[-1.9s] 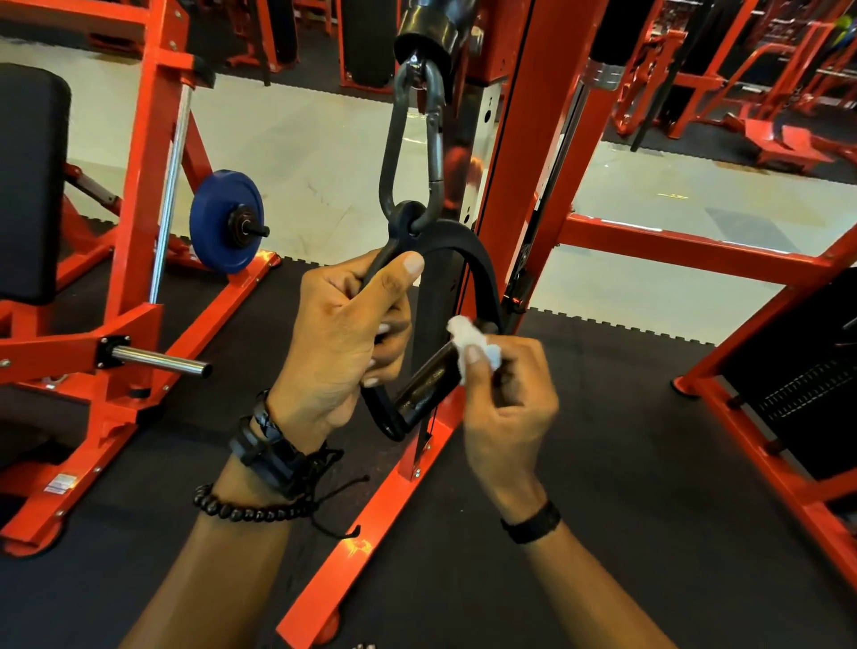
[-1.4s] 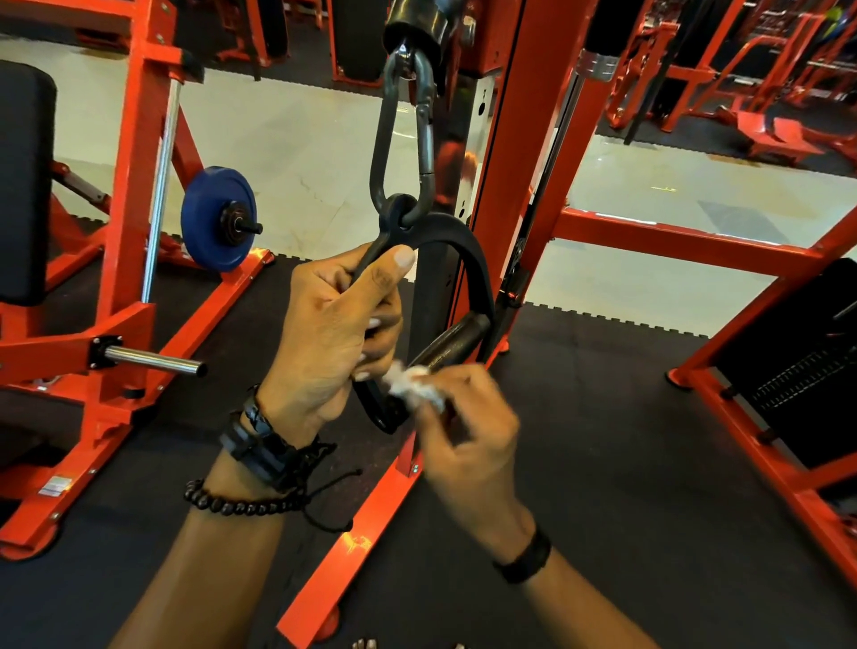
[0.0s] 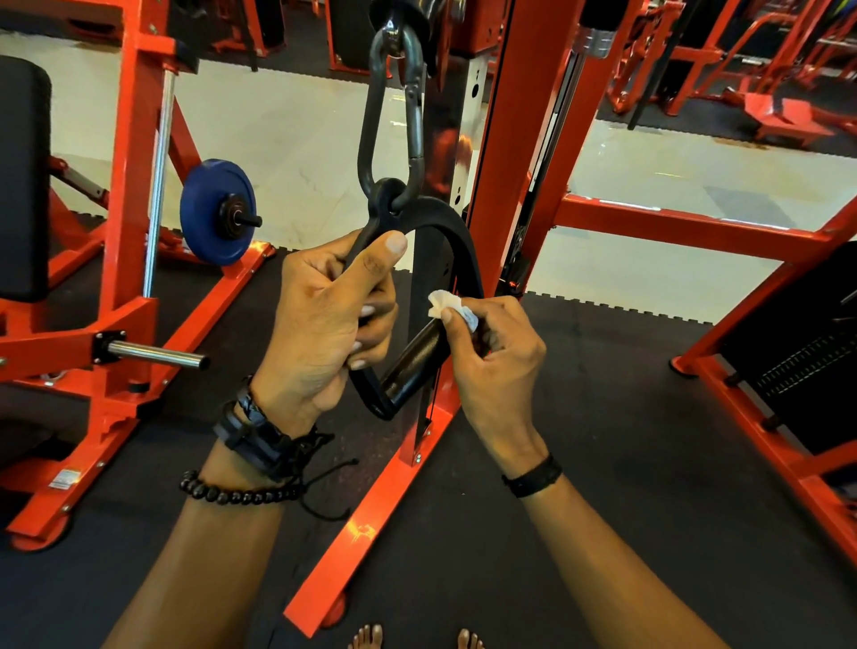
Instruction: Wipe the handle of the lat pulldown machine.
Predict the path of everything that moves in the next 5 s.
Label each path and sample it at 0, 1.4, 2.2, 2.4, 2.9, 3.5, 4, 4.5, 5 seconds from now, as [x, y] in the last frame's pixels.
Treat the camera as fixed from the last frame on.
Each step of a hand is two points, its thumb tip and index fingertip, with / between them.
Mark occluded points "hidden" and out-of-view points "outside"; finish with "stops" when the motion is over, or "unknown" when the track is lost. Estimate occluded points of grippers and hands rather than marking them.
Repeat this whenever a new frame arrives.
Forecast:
crumpled white wipe: [451, 309] [577, 199] [673, 48] [641, 16] [597, 33] outside outside outside [589, 1]
black D-shaped cable handle: [415, 302] [386, 277] [418, 266] stops
left hand: [398, 241]/[374, 292] [393, 220]/[404, 208] [601, 86]/[601, 61] [583, 50]/[575, 15] outside [647, 27]/outside [660, 6]/outside outside outside
right hand: [451, 313]/[456, 305] [583, 201]/[588, 190] [676, 56]/[691, 25] [639, 30]/[652, 2] [607, 36]/[612, 10] outside outside outside outside

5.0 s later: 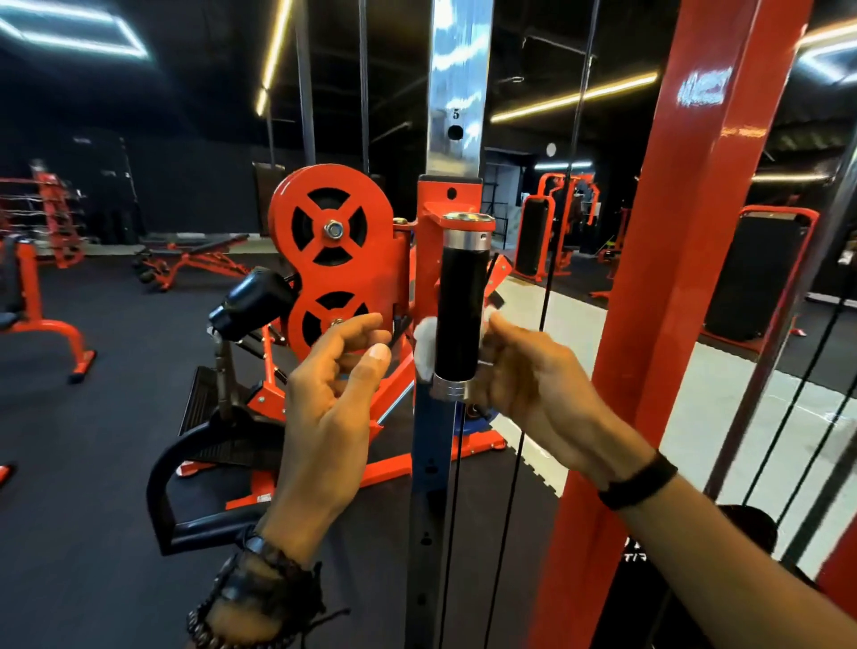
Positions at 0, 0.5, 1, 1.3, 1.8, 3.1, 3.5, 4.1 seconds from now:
crumpled white wipe: [427, 348] [429, 395] [448, 335] [443, 308] [431, 328] [764, 561] hidden hidden
left hand: [376, 347]/[384, 315] [424, 352]/[429, 318] [445, 311]/[447, 315] [423, 274]/[429, 273] [327, 273]/[352, 257] [772, 528]/[785, 505] unknown
right hand: [488, 312]/[440, 337] [487, 315]/[425, 334] [462, 365]/[495, 317] [431, 334]/[457, 287] [451, 336]/[461, 325] [808, 556]/[811, 537] unknown

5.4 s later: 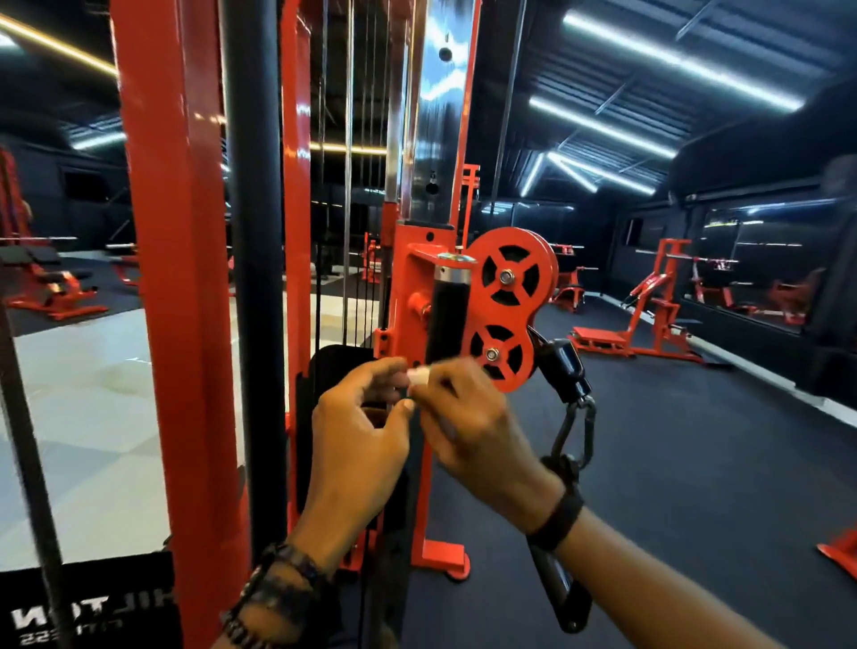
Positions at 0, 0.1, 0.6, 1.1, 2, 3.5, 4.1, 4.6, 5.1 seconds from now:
crumpled white wipe: [418, 379] [414, 366] [442, 272] [475, 283] [409, 355] [662, 520] [634, 606] [599, 587] [621, 595]
black D-shaped cable handle: [561, 555] [561, 555] [561, 555] [561, 555] [561, 555] [561, 555] [575, 560] [585, 590] [601, 590]
left hand: [410, 402]/[412, 359] [399, 403]/[401, 359] [398, 393]/[400, 344] [436, 383]/[428, 356] [415, 346]/[417, 317] [575, 549]/[554, 519] [571, 548]/[585, 579] [571, 568]/[582, 618] [592, 576]/[611, 627]
right hand: [425, 386]/[423, 383] [426, 359]/[423, 358] [446, 296]/[443, 280] [474, 311]/[478, 300] [471, 324]/[420, 337] [670, 534]/[678, 529] [637, 609]/[644, 603] [617, 578]/[613, 574] [622, 587]/[614, 583]

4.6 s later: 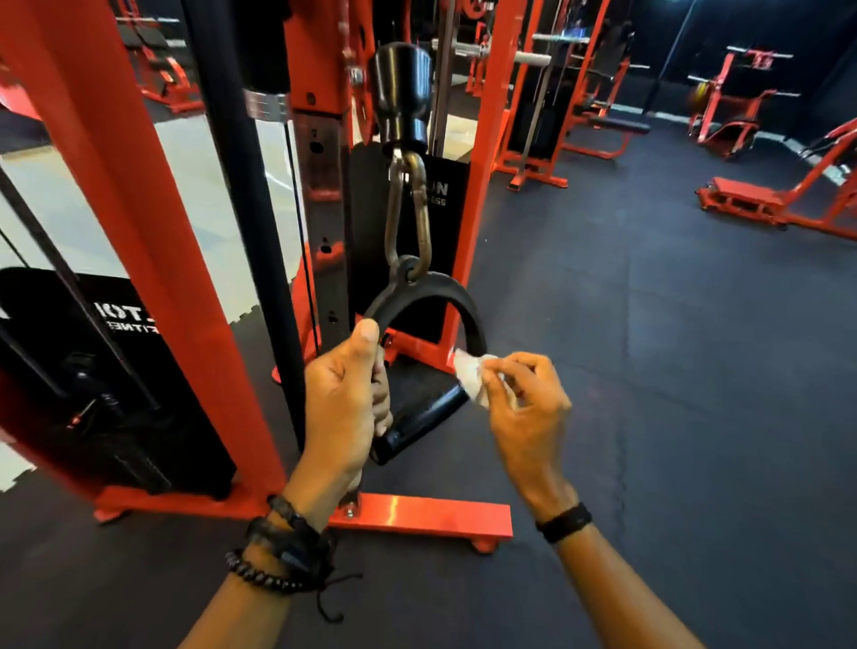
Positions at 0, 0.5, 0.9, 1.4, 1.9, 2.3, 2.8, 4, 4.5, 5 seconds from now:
crumpled white wipe: [473, 375] [467, 377] [474, 373] [487, 375] [509, 373] [534, 364] [481, 367] [471, 461] [534, 400] [500, 359]
black D-shaped cable handle: [424, 361] [437, 364] [447, 364] [460, 363] [471, 362] [477, 362] [476, 360] [490, 357] stops
left hand: [370, 321]/[382, 371] [384, 330]/[403, 384] [397, 331]/[413, 388] [405, 328]/[421, 388] [414, 330]/[433, 388] [412, 330]/[437, 388] [423, 326]/[445, 386] [421, 323]/[443, 383] [429, 323]/[452, 383] [436, 321]/[458, 379]
right hand: [496, 372]/[492, 368] [472, 371]/[463, 365] [487, 363]/[479, 352] [498, 376]/[498, 372] [506, 398]/[516, 391] [524, 383]/[533, 370] [497, 367]/[495, 356] [480, 459]/[482, 457] [534, 403]/[540, 402] [518, 359]/[519, 360]

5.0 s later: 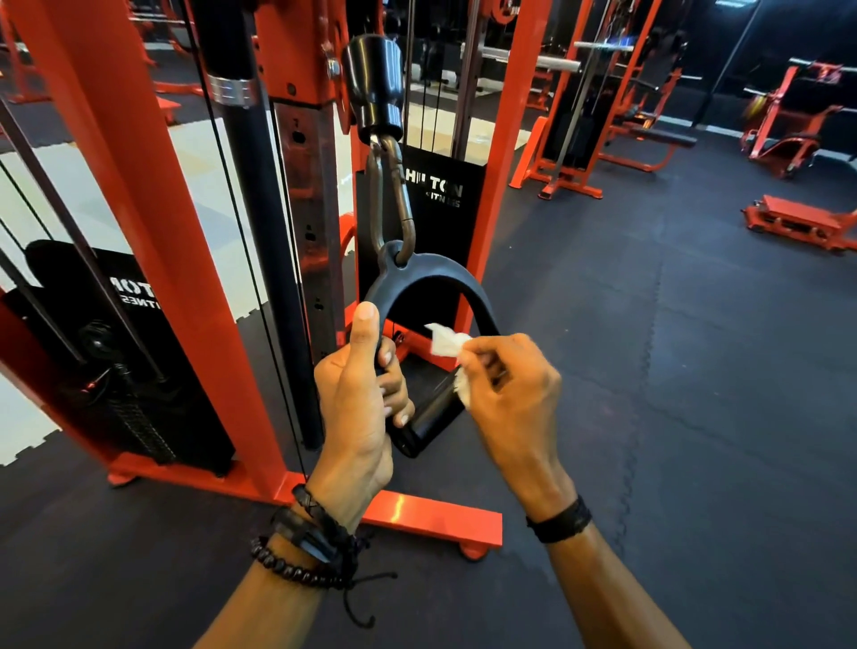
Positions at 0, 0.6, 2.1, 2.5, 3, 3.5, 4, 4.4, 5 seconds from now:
crumpled white wipe: [451, 351] [460, 377] [435, 432] [440, 442] [599, 356] [657, 309] [729, 164] [732, 126] [703, 69]
black D-shaped cable handle: [430, 348] [444, 346] [428, 349] [426, 345] [423, 302] [501, 301] hidden hidden hidden
left hand: [370, 304]/[388, 363] [380, 303]/[399, 364] [370, 307]/[386, 368] [365, 311]/[386, 372] [392, 295]/[376, 304] [666, 287]/[663, 280] [725, 157]/[722, 156] [728, 125]/[724, 127] [670, 91]/[677, 89]
right hand: [470, 353]/[469, 353] [481, 384]/[478, 388] [447, 428]/[449, 425] [449, 430]/[452, 433] [607, 344]/[611, 338] [673, 301]/[670, 291] [741, 166]/[741, 158] [741, 124]/[744, 122] [698, 86]/[708, 65]

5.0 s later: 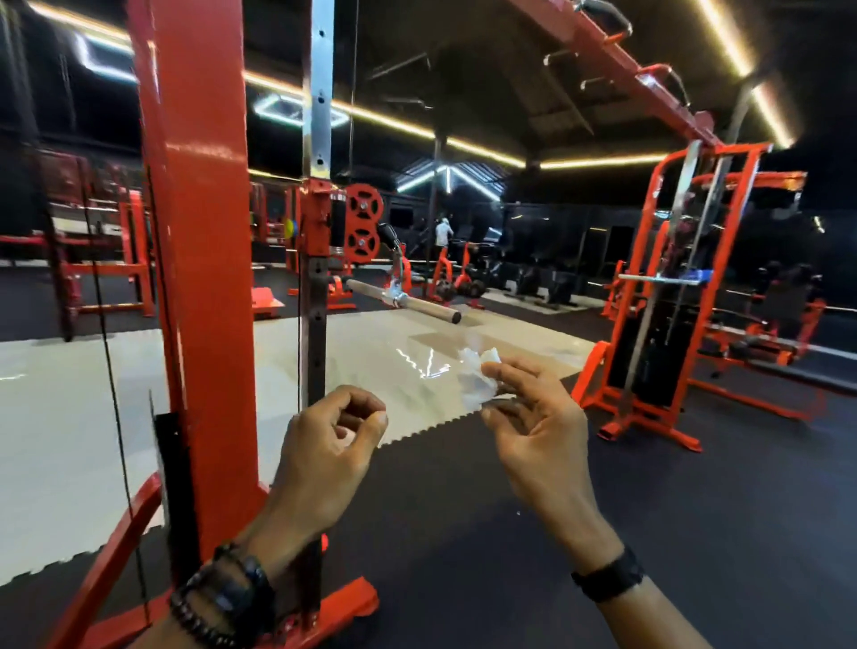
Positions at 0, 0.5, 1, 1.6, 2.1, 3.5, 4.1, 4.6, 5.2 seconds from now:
crumpled white wipe: [478, 376] [436, 264] [376, 245] [338, 224] [339, 232] [348, 205] [346, 227] [335, 237] [331, 231]
left hand: [385, 419]/[388, 419] [382, 276]/[378, 259] [360, 272]/[339, 223] [332, 212]/[335, 185] [327, 202]/[341, 188] [337, 204]/[341, 188] [328, 201]/[340, 189] [327, 241]/[330, 232] [330, 235]/[337, 235]
right hand: [483, 412]/[479, 369] [445, 264]/[444, 251] [382, 245]/[381, 235] [342, 224]/[340, 220] [342, 236]/[343, 233] [344, 205]/[346, 197] [347, 223]/[348, 213] [341, 237]/[337, 230] [335, 240]/[332, 232]

